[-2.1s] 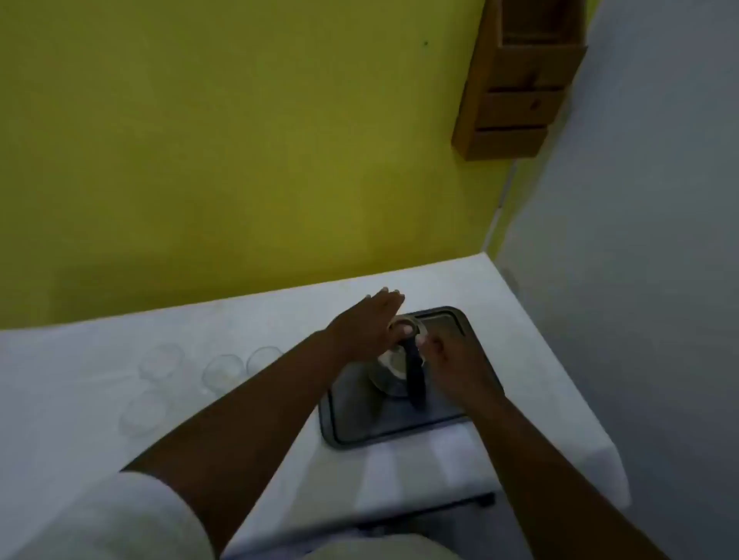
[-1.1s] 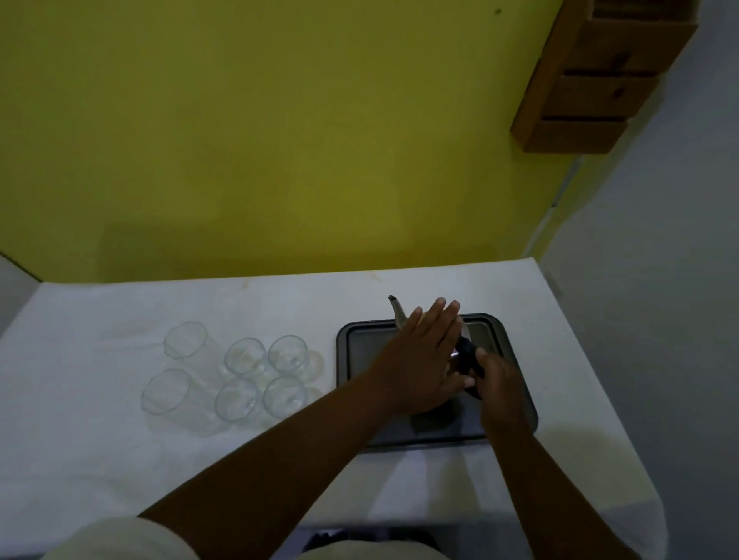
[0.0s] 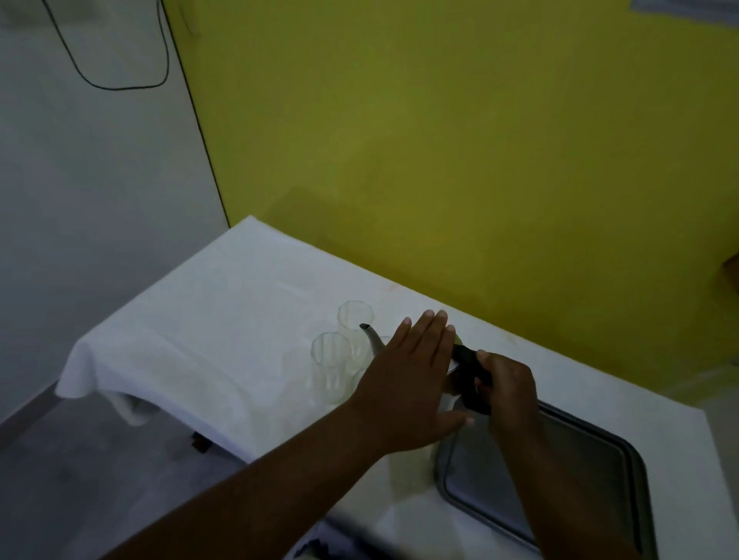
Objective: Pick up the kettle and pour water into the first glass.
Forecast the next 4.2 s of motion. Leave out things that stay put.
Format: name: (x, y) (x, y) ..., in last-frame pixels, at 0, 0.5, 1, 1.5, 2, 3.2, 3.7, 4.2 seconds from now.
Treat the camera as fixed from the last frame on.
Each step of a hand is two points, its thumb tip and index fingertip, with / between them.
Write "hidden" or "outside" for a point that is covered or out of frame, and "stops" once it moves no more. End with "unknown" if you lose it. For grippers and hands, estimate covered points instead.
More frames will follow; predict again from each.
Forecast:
steel kettle with black handle: (430, 381) (404, 385) (409, 391) (414, 394) stops
left hand: (469, 408)/(446, 325) (443, 409)/(415, 327) (448, 415)/(420, 331) (452, 419)/(422, 331) stops
right hand: (480, 353)/(460, 366) (452, 349)/(442, 367) (460, 357)/(452, 376) (466, 357)/(458, 375) stops

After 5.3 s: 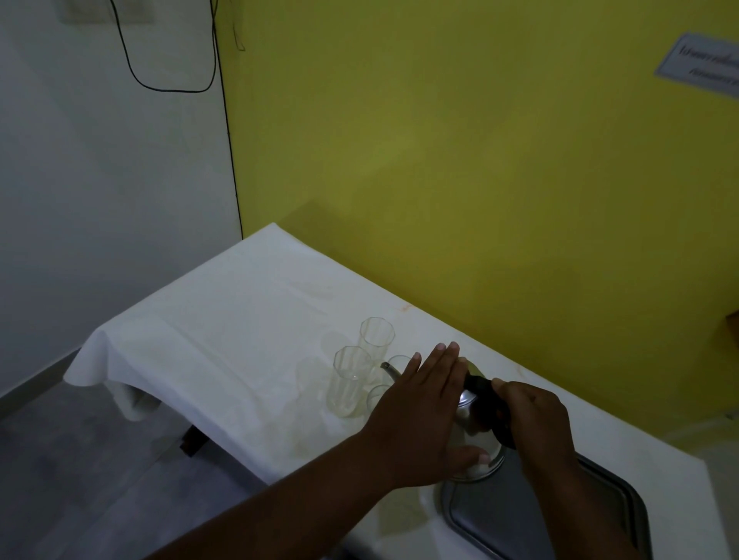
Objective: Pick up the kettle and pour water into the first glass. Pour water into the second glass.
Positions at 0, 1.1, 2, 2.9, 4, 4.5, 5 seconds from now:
steel kettle with black handle: (456, 418) (457, 417) (456, 415) (448, 382) (463, 377) (465, 382) (469, 384)
left hand: (485, 444)/(460, 357) (486, 444)/(461, 356) (484, 441)/(461, 352) (481, 403)/(465, 327) (484, 395)/(472, 316) (486, 397)/(475, 318) (485, 399)/(478, 319)
right hand: (498, 381)/(490, 405) (499, 381)/(488, 404) (499, 380)/(486, 402) (495, 353)/(488, 363) (503, 343)/(491, 361) (504, 342)/(493, 362) (508, 344)/(498, 366)

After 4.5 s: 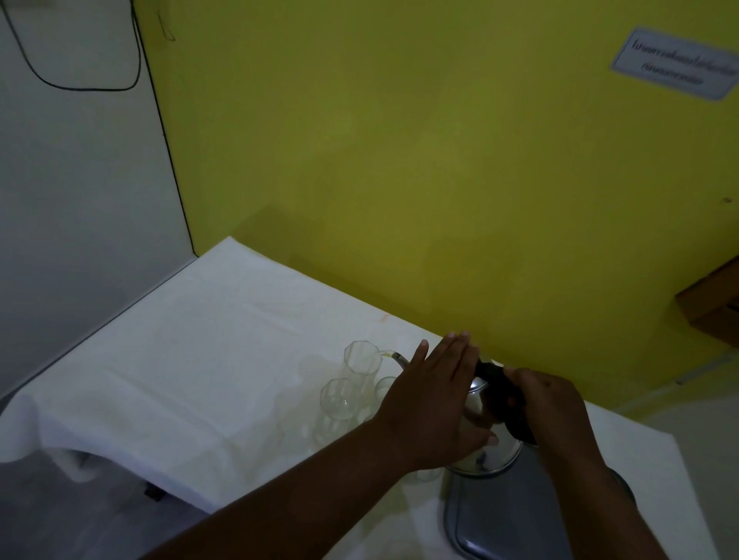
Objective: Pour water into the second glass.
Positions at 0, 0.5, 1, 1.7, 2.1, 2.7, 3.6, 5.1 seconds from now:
right hand: (506, 367)/(497, 391) (511, 369)/(503, 395) (513, 369)/(509, 399) (512, 375)/(502, 399) (509, 375)/(501, 403) (506, 371)/(503, 405) (505, 369)/(508, 411) (511, 367)/(513, 405)

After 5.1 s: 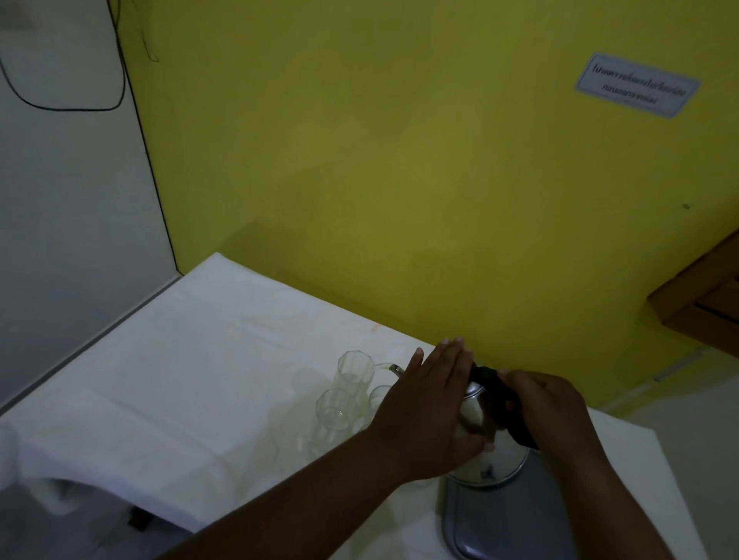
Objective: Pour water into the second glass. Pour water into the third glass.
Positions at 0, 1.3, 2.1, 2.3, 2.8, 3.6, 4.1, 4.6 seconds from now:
steel kettle with black handle: (471, 423) (470, 422) (453, 409) (466, 416) (495, 455) (510, 454) (521, 454) (526, 451)
left hand: (489, 436)/(467, 347) (489, 436)/(466, 346) (488, 430)/(475, 344) (497, 441)/(487, 351) (515, 482)/(503, 385) (523, 467)/(502, 379) (542, 468)/(509, 381) (545, 464)/(513, 377)
right hand: (500, 366)/(504, 403) (503, 367)/(509, 404) (507, 381)/(490, 394) (518, 386)/(504, 407) (538, 419)/(536, 450) (535, 403)/(534, 434) (545, 404)/(543, 436) (550, 397)/(563, 439)

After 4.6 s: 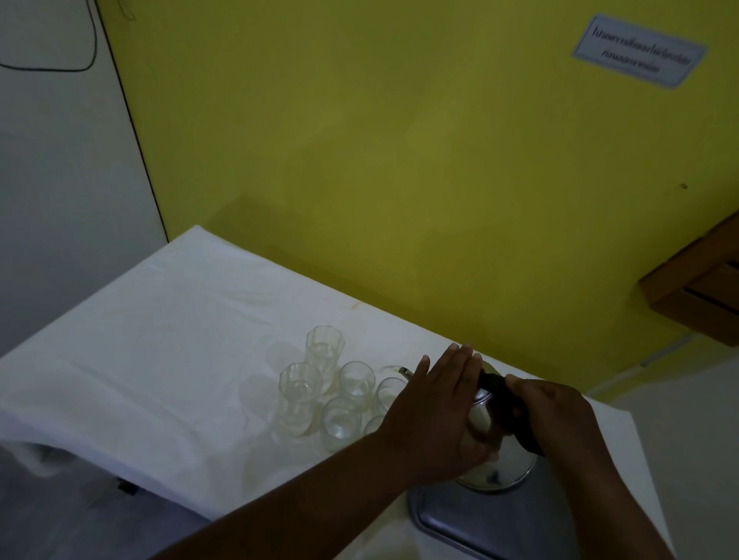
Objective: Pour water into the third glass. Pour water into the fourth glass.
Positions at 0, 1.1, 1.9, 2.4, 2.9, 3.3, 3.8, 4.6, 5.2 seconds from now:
steel kettle with black handle: (479, 427) (481, 421) (483, 424) (463, 412) (456, 447) (448, 466) (452, 466) (464, 465) (469, 464)
left hand: (496, 440)/(475, 354) (493, 434)/(474, 349) (494, 439)/(476, 351) (491, 436)/(481, 347) (476, 472)/(460, 378) (456, 487)/(436, 396) (462, 490)/(436, 395) (474, 489)/(447, 391) (479, 491)/(451, 388)
right hand: (509, 375)/(516, 416) (506, 367)/(524, 410) (510, 371)/(528, 415) (511, 380)/(502, 405) (499, 406)/(493, 440) (470, 417)/(483, 466) (472, 413)/(487, 461) (481, 411)/(507, 457) (487, 410)/(505, 460)

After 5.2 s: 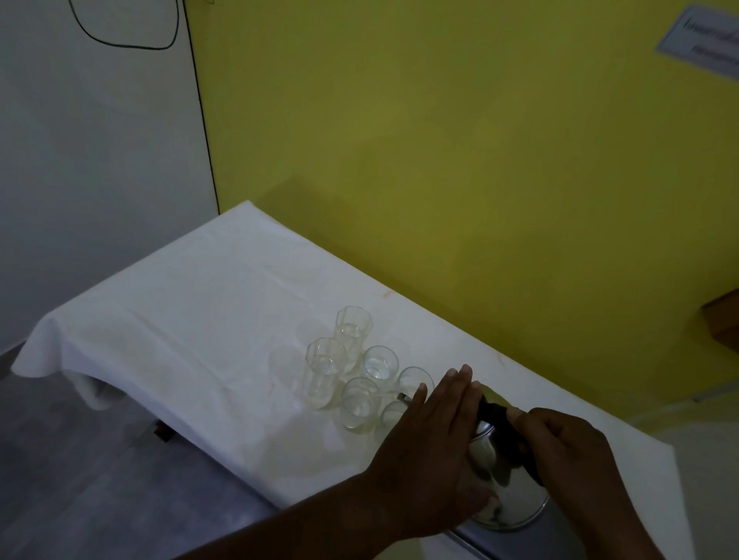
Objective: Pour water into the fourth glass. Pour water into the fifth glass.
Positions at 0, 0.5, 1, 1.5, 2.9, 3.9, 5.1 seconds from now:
steel kettle with black handle: (485, 458) (487, 463) (489, 465) (486, 464) (498, 446) (535, 451) (545, 459)
left hand: (492, 487)/(475, 381) (493, 492)/(478, 385) (495, 495)/(481, 387) (493, 490)/(477, 386) (511, 464)/(503, 378) (534, 468)/(529, 373) (544, 476)/(537, 377)
right hand: (510, 408)/(524, 460) (514, 409)/(533, 463) (515, 414)/(526, 465) (514, 412)/(533, 465) (538, 410)/(543, 452) (566, 398)/(570, 443) (573, 404)/(582, 450)

